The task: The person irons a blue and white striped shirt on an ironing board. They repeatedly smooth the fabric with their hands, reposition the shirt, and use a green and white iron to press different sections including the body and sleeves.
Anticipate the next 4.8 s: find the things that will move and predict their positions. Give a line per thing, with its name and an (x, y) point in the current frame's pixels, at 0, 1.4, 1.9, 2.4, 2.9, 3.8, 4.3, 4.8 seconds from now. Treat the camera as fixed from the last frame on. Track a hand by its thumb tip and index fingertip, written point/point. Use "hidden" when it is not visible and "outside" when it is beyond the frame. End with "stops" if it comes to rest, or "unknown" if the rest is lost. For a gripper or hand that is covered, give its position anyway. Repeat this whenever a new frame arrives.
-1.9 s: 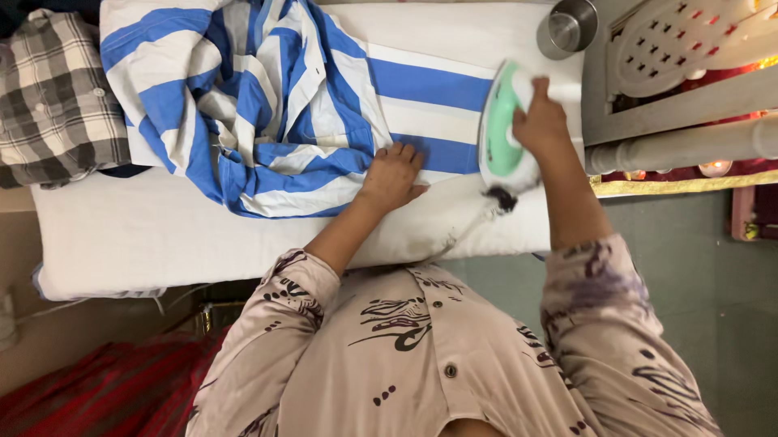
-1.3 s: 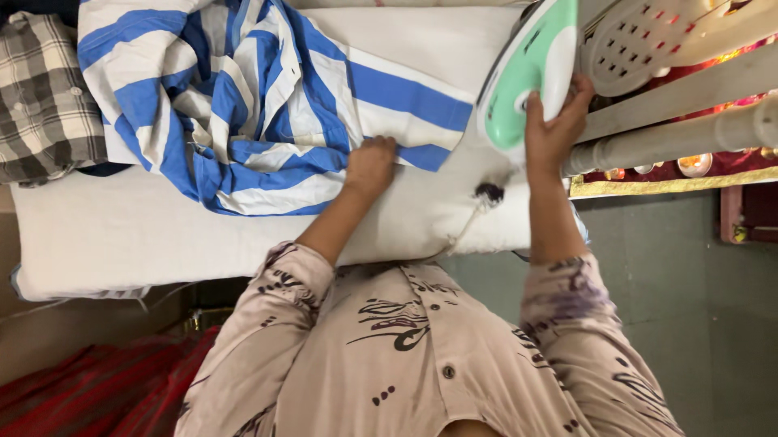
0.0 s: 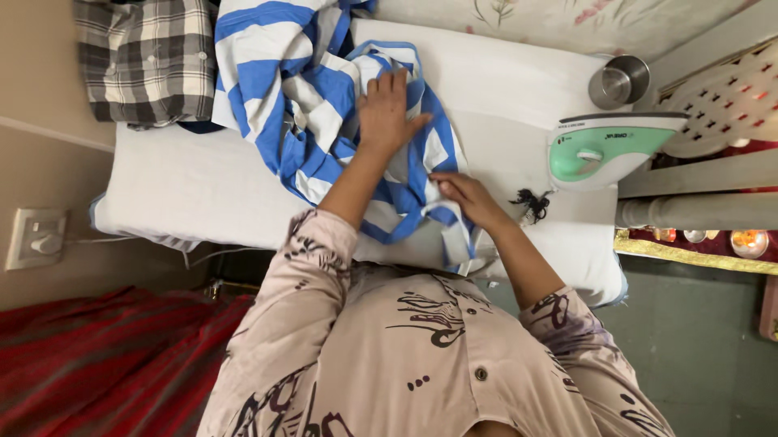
blue and white striped shirt: (340, 121) (360, 35) (358, 23) (344, 73) (313, 67) (307, 69) (391, 49) outside
left hand: (421, 112)/(405, 80) outside outside (249, 80)/(234, 83) (272, 51)/(230, 23) (159, 95)/(117, 68) (197, 27)/(202, 33) outside
right hand: (445, 184)/(436, 175) (378, 117)/(376, 107) outside (375, 144)/(391, 107) (362, 108)/(386, 59) outside outside outside

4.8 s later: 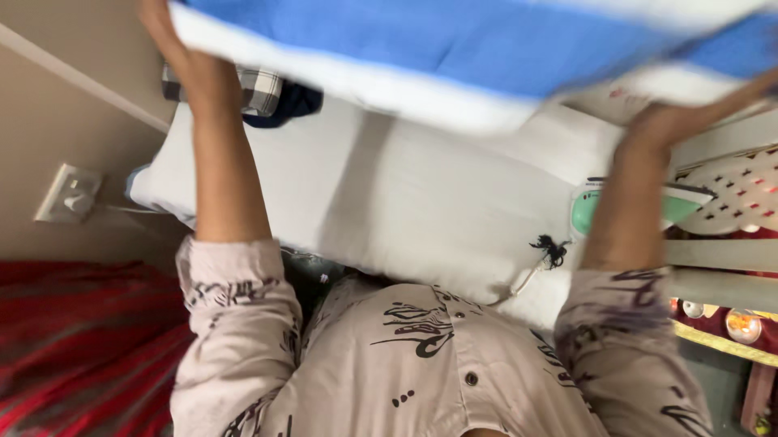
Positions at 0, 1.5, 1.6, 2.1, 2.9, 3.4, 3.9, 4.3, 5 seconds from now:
green and white iron: (632, 209) (632, 209) (632, 209) (632, 209) (632, 209) (632, 209) (632, 209) (677, 204) (603, 243)
blue and white striped shirt: (462, 51) (398, 157) (384, 166) (393, 154) stops
left hand: (225, 28)/(229, 12) (335, 117)/(316, 90) (338, 122)/(320, 93) (178, 153)/(147, 154) (144, 151)/(118, 176) (306, 134)/(303, 121) (436, 166)/(438, 133) (493, 229)/(506, 198) (496, 154)/(498, 154)
right hand: (671, 42)/(700, 19) (544, 112)/(573, 99) (493, 115)/(523, 95) (293, 208)/(276, 194) (289, 199)/(280, 190) (389, 153)/(376, 150) (606, 236)/(641, 231) (620, 214)/(643, 206) (554, 240)/(566, 209)

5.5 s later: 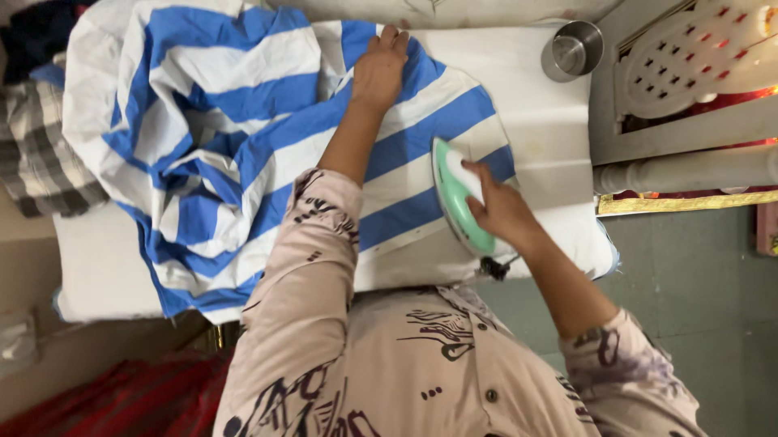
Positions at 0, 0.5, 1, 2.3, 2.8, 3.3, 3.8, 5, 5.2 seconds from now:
green and white iron: (466, 198) (477, 172) (469, 151) (372, 184) (353, 195) (352, 221) (441, 181) (516, 200) (503, 193)
left hand: (401, 59)/(405, 34) (408, 20)/(413, 12) (396, 122)/(400, 102) (304, 169)/(281, 127) (281, 165)/(275, 128) (271, 155)/(271, 119) (380, 171)/(362, 135) (378, 175)/(360, 139) (378, 175)/(358, 139)
right hand: (471, 192)/(472, 154) (481, 170)/(488, 132) (469, 148)/(472, 108) (388, 171)/(375, 135) (375, 186)/(359, 153) (378, 213)/(357, 182) (459, 170)/(460, 134) (531, 191)/(539, 156) (514, 191)/(516, 152)

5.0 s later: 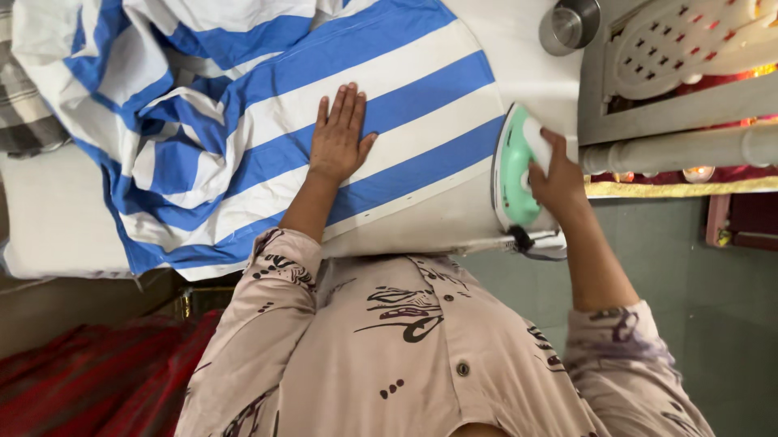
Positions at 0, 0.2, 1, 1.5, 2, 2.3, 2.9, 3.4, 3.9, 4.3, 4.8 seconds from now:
green and white iron: (520, 168) (510, 157) (431, 94) (377, 111) (345, 124) (321, 92) (321, 185) (451, 128) (553, 126) (615, 136) (574, 148)
blue and white striped shirt: (261, 121) (261, 121) (261, 121) (261, 121) (261, 121) (261, 121) (261, 121) (261, 121) (261, 121) (299, 103) (325, 89)
left hand: (375, 133)/(360, 91) (375, 133)/(358, 92) (340, 142)/(312, 102) (302, 119)/(284, 91) (251, 98)/(247, 81) (233, 96)/(230, 79) (212, 102)/(208, 84) (329, 117)/(327, 104) (470, 116)/(477, 104) (513, 66)/(519, 51) (568, 29)/(570, 17)
right hand: (533, 164)/(545, 128) (516, 162)/(523, 121) (434, 80)/(436, 38) (379, 104)/(373, 61) (346, 115)/(332, 73) (323, 90)/(309, 46) (328, 184)/(295, 158) (459, 131)/(461, 89) (567, 115)/(595, 77) (627, 143)/(667, 104) (583, 155)/(614, 110)

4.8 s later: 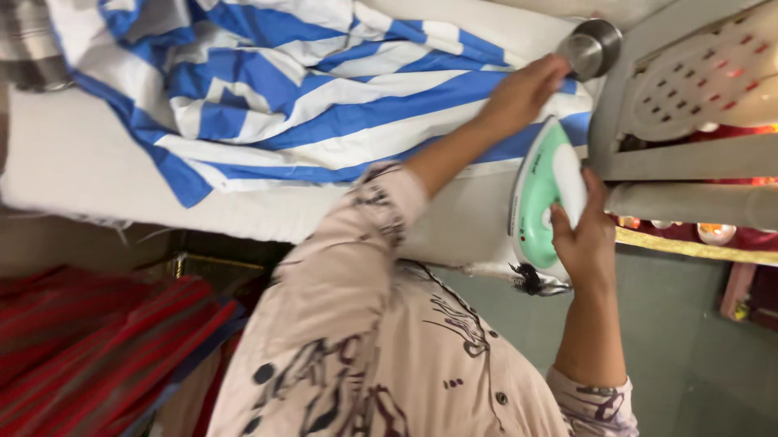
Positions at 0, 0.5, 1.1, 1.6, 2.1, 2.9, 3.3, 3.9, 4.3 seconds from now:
green and white iron: (547, 197) (378, 150) (396, 166) (421, 166) (439, 162) (399, 197) (379, 134) (354, 122) (342, 133)
blue and white striped shirt: (310, 97) (303, 102) (326, 107) (340, 101) (332, 116) (329, 139) (324, 120) (310, 110) (310, 104)
left hand: (556, 83)/(560, 73) (294, 181)/(298, 172) (309, 81)/(301, 57) (301, 14)/outside (291, 126)/(297, 108) (321, 205)/(323, 194) (236, 199)/(225, 183) (232, 121)/(218, 106) (213, 130)/(198, 122)
right hand: (555, 205)/(588, 165) (388, 161)/(396, 115) (403, 172)/(416, 131) (428, 176)/(446, 135) (444, 165)/(459, 126) (406, 199)/(404, 157) (376, 127)/(380, 90) (352, 116)/(354, 80) (341, 127)/(342, 91)

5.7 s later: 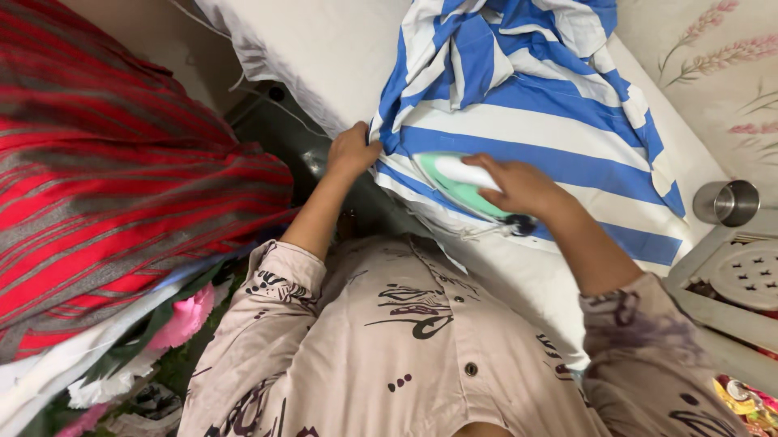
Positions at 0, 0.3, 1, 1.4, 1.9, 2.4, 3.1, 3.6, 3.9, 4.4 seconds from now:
green and white iron: (464, 185) (515, 154) (520, 155) (559, 156) (567, 186) (512, 146) (520, 155) (595, 203) (611, 216) (579, 201)
blue and white striped shirt: (517, 121) (525, 115) (525, 115) (525, 115) (525, 115) (525, 115) (525, 115) (513, 118) (517, 113) (542, 100)
left hand: (379, 142)/(366, 133) (419, 128)/(422, 110) (455, 162)/(458, 116) (452, 164)/(454, 120) (446, 180)/(447, 128) (445, 180)/(446, 125) (443, 179)/(441, 125) (495, 96)/(502, 64) (530, 40)/(532, 36) (479, 199)/(487, 181)
right hand: (480, 189)/(468, 154) (521, 159)/(530, 122) (524, 155)/(542, 121) (566, 150)/(591, 128) (572, 179)/(599, 161) (515, 145)/(536, 114) (527, 153)/(549, 126) (602, 208)/(634, 191) (614, 228)/(654, 208) (585, 211)/(618, 184)

